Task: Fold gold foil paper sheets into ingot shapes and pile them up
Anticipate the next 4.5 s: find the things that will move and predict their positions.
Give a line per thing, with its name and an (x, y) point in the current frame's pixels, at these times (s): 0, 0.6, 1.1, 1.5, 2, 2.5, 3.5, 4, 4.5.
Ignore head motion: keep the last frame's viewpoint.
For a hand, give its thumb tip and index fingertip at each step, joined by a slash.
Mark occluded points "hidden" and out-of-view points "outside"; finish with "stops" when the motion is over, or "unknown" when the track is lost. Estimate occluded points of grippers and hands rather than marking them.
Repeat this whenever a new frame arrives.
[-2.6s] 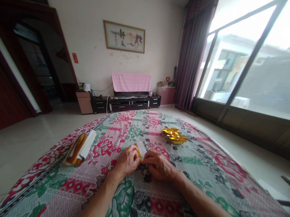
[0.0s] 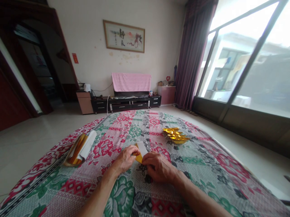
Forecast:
gold and white foil paper sheet: (141, 152) (141, 152) (140, 152) (140, 152) (141, 153) (140, 152) (141, 158) (140, 154) (140, 156)
left hand: (133, 157)/(139, 156) (135, 157)/(140, 154) (135, 158)/(140, 154) (135, 157)/(140, 154) (136, 157)/(140, 155) (134, 155)/(135, 154) (137, 163)/(138, 158) (134, 154)/(137, 153) (129, 157)/(138, 158)
right hand: (150, 168)/(141, 169) (148, 167)/(140, 165) (147, 168)/(143, 170) (149, 169)/(142, 170) (147, 159)/(142, 158) (144, 162)/(144, 165) (148, 157)/(143, 148) (147, 159)/(144, 155) unknown

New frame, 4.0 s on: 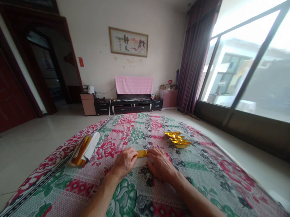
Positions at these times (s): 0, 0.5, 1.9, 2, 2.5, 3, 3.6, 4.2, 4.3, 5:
left hand: (136, 157)/(139, 156) (132, 160)/(140, 161) (136, 160)/(141, 163) (137, 160)/(141, 164) (137, 160)/(141, 163) (137, 160)/(140, 163) (134, 156)/(138, 157) stops

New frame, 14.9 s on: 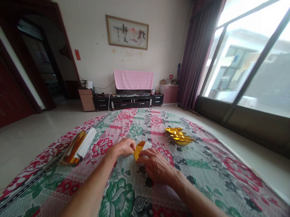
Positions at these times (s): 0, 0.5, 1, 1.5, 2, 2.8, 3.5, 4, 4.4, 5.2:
left hand: (131, 153)/(134, 152) (134, 154)/(134, 152) (136, 154)/(134, 152) (133, 151)/(135, 151) (135, 158)/(139, 157) stops
right hand: (146, 166)/(137, 164) (146, 166)/(137, 164) (146, 167)/(136, 164) (146, 166)/(136, 164) (157, 166)/(142, 157) (149, 168)/(140, 164) (144, 163)/(142, 163) (144, 162)/(144, 164) (144, 159)/(145, 163) (144, 157)/(145, 162)

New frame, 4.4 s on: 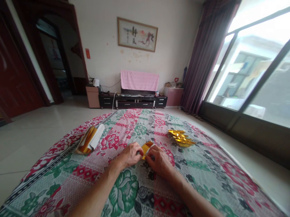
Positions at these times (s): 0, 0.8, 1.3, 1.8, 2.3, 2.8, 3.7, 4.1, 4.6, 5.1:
left hand: (140, 154)/(143, 155) (140, 154)/(143, 155) (140, 154)/(143, 155) (140, 154)/(143, 156) (140, 154)/(143, 155) (140, 154)/(143, 155) (140, 157)/(143, 156) (140, 157)/(143, 156) (139, 155)/(143, 155) (136, 149)/(140, 149)
right hand: (148, 155)/(149, 159) (148, 154)/(149, 158) (148, 154)/(149, 158) (148, 154)/(149, 156) (146, 154)/(146, 157) (145, 156)/(146, 156) (148, 154)/(146, 155) (150, 154)/(146, 156) (158, 150)/(151, 145) (153, 152)/(151, 152)

